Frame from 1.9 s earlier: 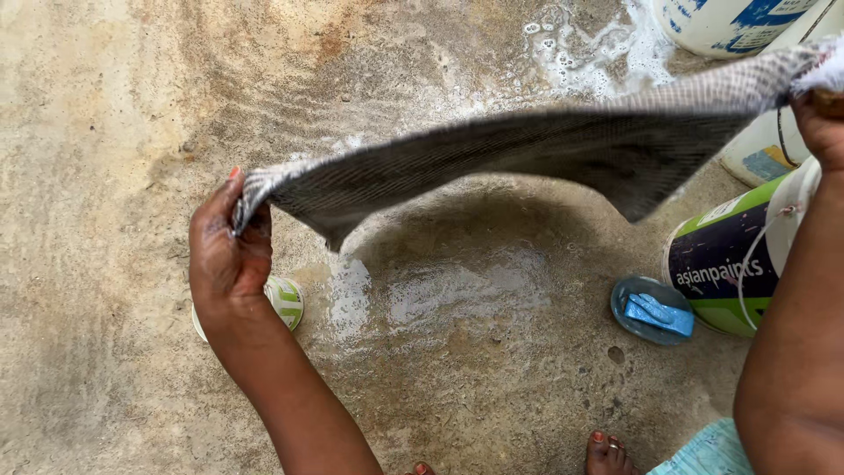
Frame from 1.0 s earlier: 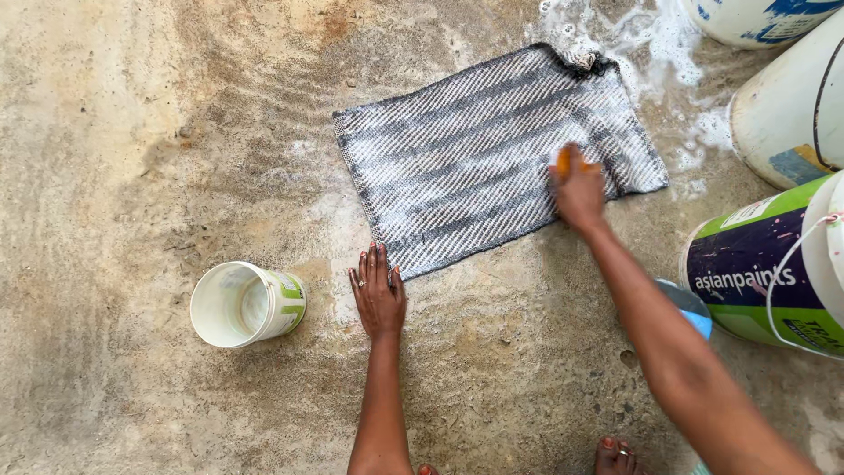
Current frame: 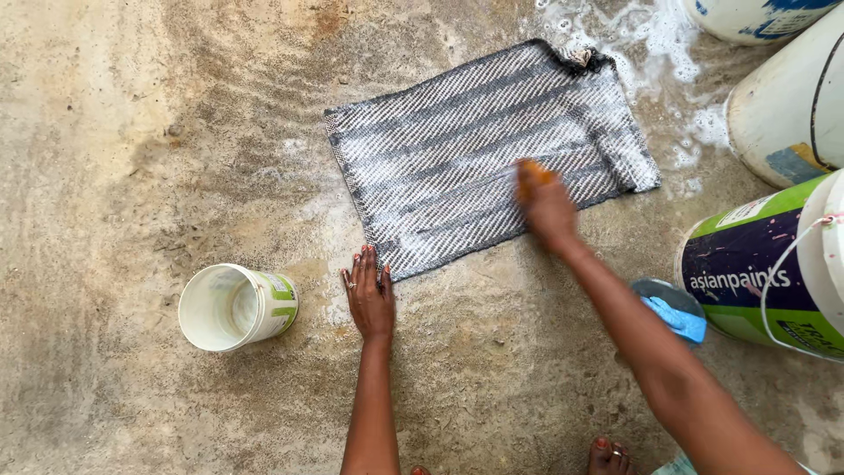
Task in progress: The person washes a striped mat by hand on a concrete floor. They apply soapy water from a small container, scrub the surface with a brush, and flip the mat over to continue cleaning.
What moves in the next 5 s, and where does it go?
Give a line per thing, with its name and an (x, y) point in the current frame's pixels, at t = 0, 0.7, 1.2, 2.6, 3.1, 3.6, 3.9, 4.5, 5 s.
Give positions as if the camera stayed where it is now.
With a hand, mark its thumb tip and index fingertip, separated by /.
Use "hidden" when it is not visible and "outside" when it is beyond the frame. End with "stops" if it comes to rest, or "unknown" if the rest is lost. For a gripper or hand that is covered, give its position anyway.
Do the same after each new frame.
grey striped mat: (483, 157) (498, 155) (503, 161) stops
orange scrub brush: (534, 178) (689, 155) (447, 214) (582, 176) (452, 218) (411, 247) (675, 173) (674, 157) (697, 156)
left hand: (386, 270)/(373, 252) (381, 264)/(375, 237) (276, 276)/(214, 270) (394, 276)/(370, 254) (389, 282)/(370, 263) (400, 273)/(380, 252) (397, 278)/(374, 254) (391, 272)/(372, 255) (377, 239)/(375, 223)
right hand: (524, 185)/(521, 180) (655, 173)/(715, 164) (448, 233)/(419, 199) (560, 173)/(562, 174) (446, 229)/(441, 226) (417, 240)/(400, 227) (639, 168)/(651, 149) (646, 157)/(672, 136) (662, 179)/(728, 167)

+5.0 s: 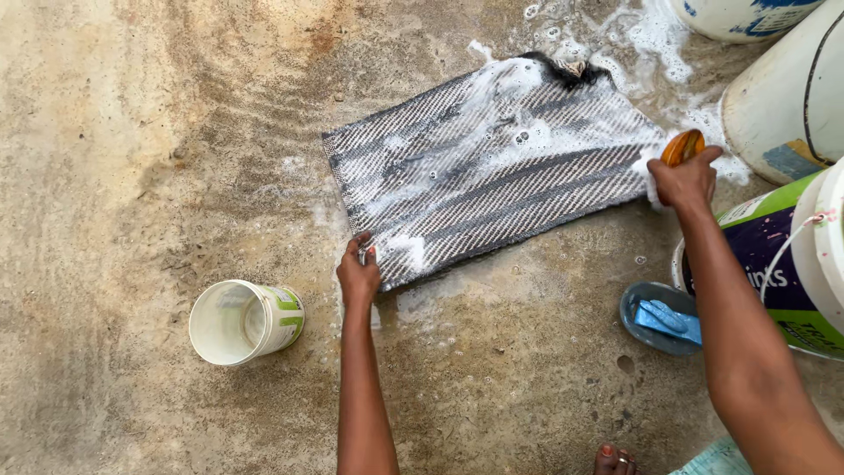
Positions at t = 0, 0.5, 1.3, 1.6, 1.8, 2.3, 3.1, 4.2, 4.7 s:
grey striped mat: (488, 169) (504, 203) (504, 203) (504, 203) (504, 203) (504, 203) (504, 203) (481, 199) (567, 187)
orange scrub brush: (682, 149) (393, 228) (493, 143) (532, 123) (353, 186) (470, 108) (362, 180) (652, 179) (716, 262)
left hand: (373, 252)/(370, 237) (380, 270)/(360, 251) (380, 277)/(361, 255) (382, 283)/(361, 257) (379, 281)/(360, 257) (380, 279)/(359, 254) (384, 281)/(364, 257) (381, 286)/(368, 266) (441, 162)/(429, 153)
right hand: (649, 175)/(714, 158) (407, 227)/(398, 215) (486, 165)/(480, 146) (521, 138)/(530, 139) (365, 211)/(342, 197) (462, 131)/(462, 122) (383, 192)/(369, 176) (610, 186)/(628, 152) (473, 205)/(446, 161)

